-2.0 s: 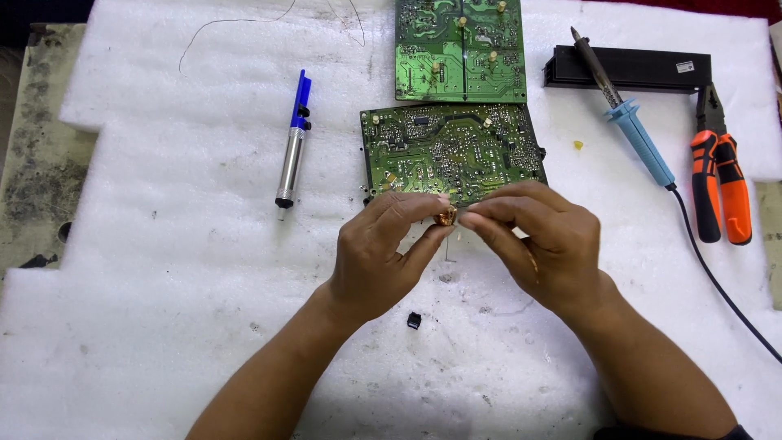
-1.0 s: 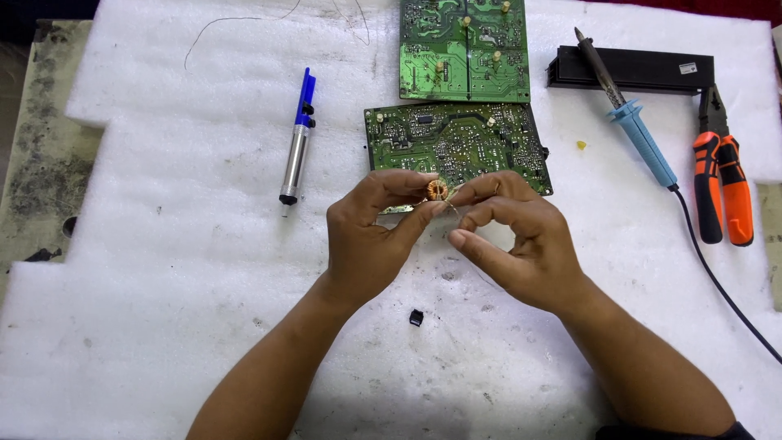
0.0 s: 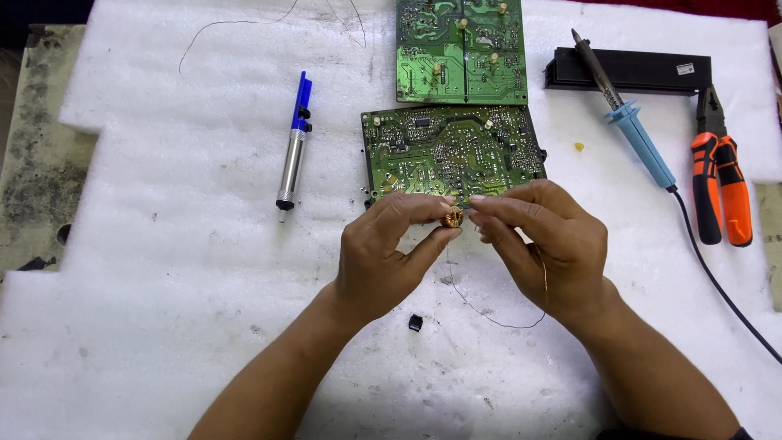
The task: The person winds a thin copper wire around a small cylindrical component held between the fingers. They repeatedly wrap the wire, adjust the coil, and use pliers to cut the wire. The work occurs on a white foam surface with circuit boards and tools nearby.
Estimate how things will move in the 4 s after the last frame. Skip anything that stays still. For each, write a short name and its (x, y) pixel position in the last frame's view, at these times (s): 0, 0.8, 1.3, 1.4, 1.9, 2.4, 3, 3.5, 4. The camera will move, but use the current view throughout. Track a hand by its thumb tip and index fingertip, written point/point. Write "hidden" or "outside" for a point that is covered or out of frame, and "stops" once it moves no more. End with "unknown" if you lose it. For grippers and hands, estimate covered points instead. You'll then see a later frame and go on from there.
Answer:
small copper-wound toroid coil: (452, 218) (447, 207) (439, 199) (438, 199) (371, 150) (387, 161) (441, 204) (449, 213) (467, 229)
thin copper wire: (503, 325) (525, 318) (497, 291) (485, 283) (412, 224) (503, 275) (484, 291) (509, 326) (521, 344)
left hand: (459, 233)/(442, 212) (449, 223)/(433, 199) (443, 211)/(425, 193) (444, 212)/(424, 193) (375, 160)/(361, 154) (394, 172)/(379, 162) (444, 219)/(430, 202) (452, 228)/(439, 203) (462, 243)/(461, 212)
right hand: (479, 220)/(479, 198) (486, 231)/(501, 216) (446, 230)/(452, 219) (448, 222)/(450, 217) (453, 281)/(434, 282) (594, 266)/(512, 220) (459, 246)/(451, 235) (501, 209)/(498, 194) (502, 218)/(502, 208)

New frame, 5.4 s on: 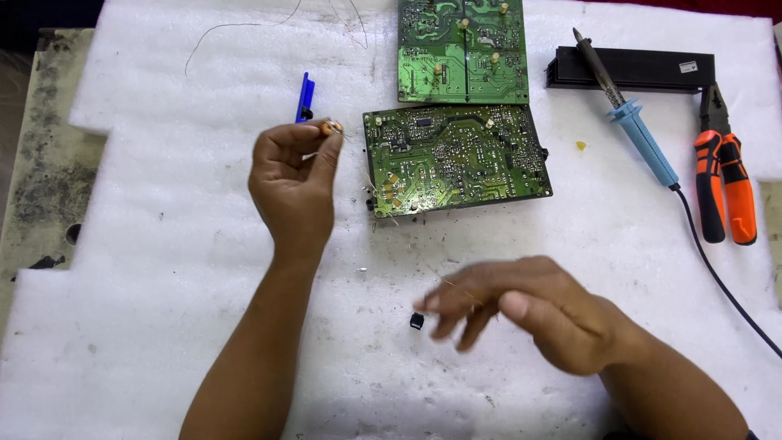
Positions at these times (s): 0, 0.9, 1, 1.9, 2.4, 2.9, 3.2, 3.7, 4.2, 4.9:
small copper-wound toroid coil: (331, 127) (439, 198) (440, 200) (444, 198) (361, 141) (378, 150) (433, 191) (446, 203) (445, 200) (323, 126)
thin copper wire: (442, 279) (440, 274) (455, 258) (496, 214) (392, 221) (454, 302) (447, 252) (497, 253) (499, 282) (382, 185)
left hand: (338, 140)/(317, 133) (444, 214)/(426, 194) (446, 216)/(428, 195) (443, 211)/(427, 202) (367, 150)/(345, 149) (384, 162)/(363, 157) (437, 202)/(416, 196) (447, 213)/(431, 204) (444, 212)/(425, 205) (330, 134)/(307, 135)
right hand: (507, 296)/(436, 310) (456, 231)/(450, 223) (462, 230)/(459, 218) (466, 212)/(470, 201) (415, 291)/(428, 291) (452, 268)/(441, 220) (458, 225)/(451, 216) (464, 212)/(468, 205) (455, 219)/(454, 211) (452, 301)/(430, 317)

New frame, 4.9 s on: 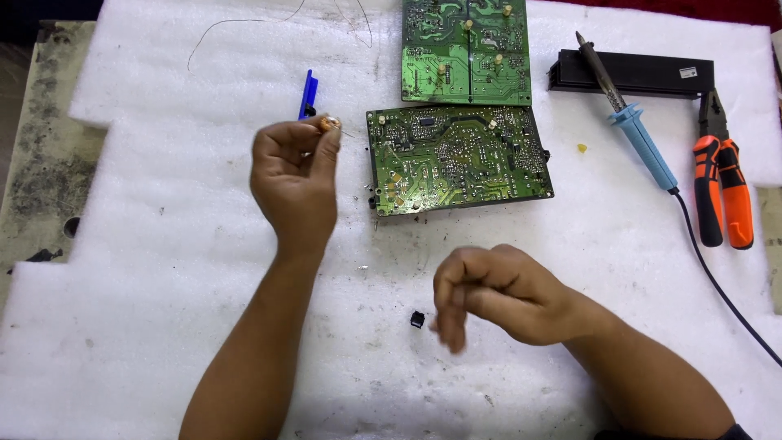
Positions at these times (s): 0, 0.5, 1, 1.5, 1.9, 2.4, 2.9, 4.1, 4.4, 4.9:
small copper-wound toroid coil: (330, 123) (367, 143) (375, 144) (444, 199) (456, 212) (435, 189) (407, 166) (364, 140) (431, 184) (455, 210)
thin copper wire: (389, 183) (442, 209) (496, 222) (572, 251) (562, 231) (496, 232) (431, 208) (594, 217) (543, 324) (508, 315)
left hand: (336, 132)/(313, 132) (374, 152)/(349, 149) (381, 156)/(355, 150) (445, 211)/(430, 200) (455, 221)/(445, 211) (439, 202)/(419, 194) (406, 174)/(385, 171) (369, 151)/(354, 148) (435, 199)/(421, 188) (456, 222)/(444, 212)
right hand: (455, 301)/(433, 316) (441, 232)/(467, 193) (431, 261)/(429, 257) (486, 219)/(488, 212) (475, 212)/(478, 208) (454, 239)/(468, 194) (457, 209)/(460, 191) (739, 305)/(482, 181) (495, 208)/(489, 175) (469, 210)/(466, 201)

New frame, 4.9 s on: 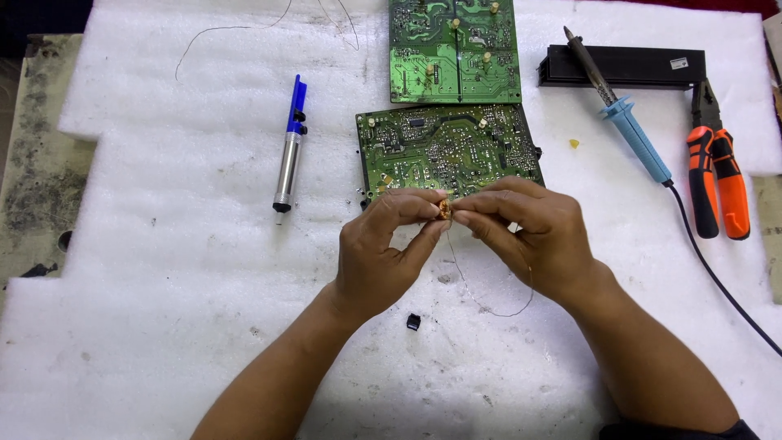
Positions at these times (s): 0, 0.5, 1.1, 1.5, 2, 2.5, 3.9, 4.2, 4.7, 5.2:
small copper-wound toroid coil: (444, 210) (437, 201) (348, 138) (383, 164) (417, 181) (450, 206) (424, 179) (394, 162) (298, 121) (275, 119)
thin copper wire: (501, 314) (469, 298) (415, 267) (518, 185) (463, 209) (493, 306) (479, 201) (430, 226) (355, 197) (553, 199)
left hand: (445, 222)/(433, 213) (436, 214)/(419, 204) (357, 149)/(334, 146) (386, 176)/(374, 165) (417, 192)/(407, 180) (447, 217)/(440, 201) (421, 189)/(400, 182) (399, 170)/(376, 169) (302, 126)/(275, 124) (276, 125)/(269, 99)
right hand: (458, 210)/(454, 201) (455, 214)/(462, 200) (431, 276)/(445, 297) (552, 308)/(566, 194) (643, 212)/(486, 179) (462, 201)/(465, 196) (418, 236)/(426, 204) (458, 244)/(435, 254) (458, 281)/(437, 285) (607, 222)/(581, 231)

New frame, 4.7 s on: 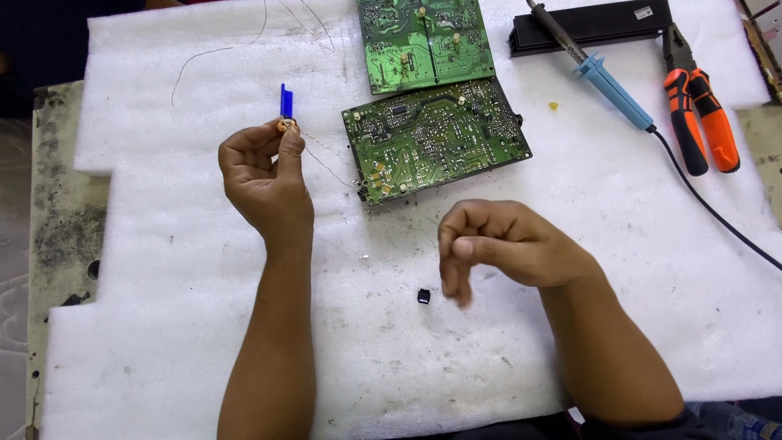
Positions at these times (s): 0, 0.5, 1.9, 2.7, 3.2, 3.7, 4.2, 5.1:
small copper-wound toroid coil: (287, 126) (266, 126) (350, 154) (362, 153) (390, 164) (407, 188) (408, 190) (360, 202)
thin copper wire: (348, 185) (536, 160) (426, 233) (418, 211) (456, 181) (480, 186) (477, 187) (440, 238)
orange and black pliers: (693, 99) (693, 99) (689, 98) (547, 177) (447, 219) (450, 226) (450, 225) (466, 211)
left hand: (292, 131)/(266, 132) (268, 132)/(257, 108) (359, 154)/(351, 147) (372, 159)/(365, 144) (392, 171)/(386, 152) (417, 194)/(413, 176) (418, 195)/(408, 172) (366, 185)/(363, 189)
right hand: (455, 248)/(437, 256) (590, 172)/(568, 185) (677, 117)/(691, 137) (574, 204)/(541, 205) (468, 239)/(470, 261) (445, 258)/(438, 245) (440, 265)/(449, 222) (456, 226)/(452, 227)

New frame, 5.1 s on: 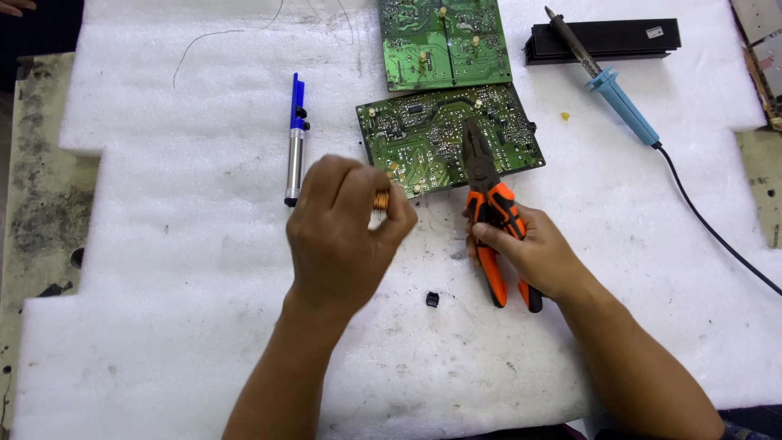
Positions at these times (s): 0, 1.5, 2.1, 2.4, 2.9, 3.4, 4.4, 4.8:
small copper-wound toroid coil: (381, 199) (445, 175) (445, 176) (452, 181) (451, 182) (461, 194) (441, 174) (449, 179)
orange and black pliers: (494, 214) (722, 121) stops
left hand: (388, 182)/(386, 186) (439, 193)/(445, 163) (432, 180)/(443, 171) (444, 191)/(449, 175) (450, 196)/(450, 168) (461, 205)/(463, 178) (441, 183)/(440, 162) (452, 188)/(446, 161)
right hand: (470, 228)/(464, 229) (672, 95)/(690, 70) (458, 189)/(474, 188) (459, 183)/(464, 188) (469, 176)/(460, 167) (472, 186)/(475, 197) (493, 165)/(478, 179) (453, 196)/(450, 196)

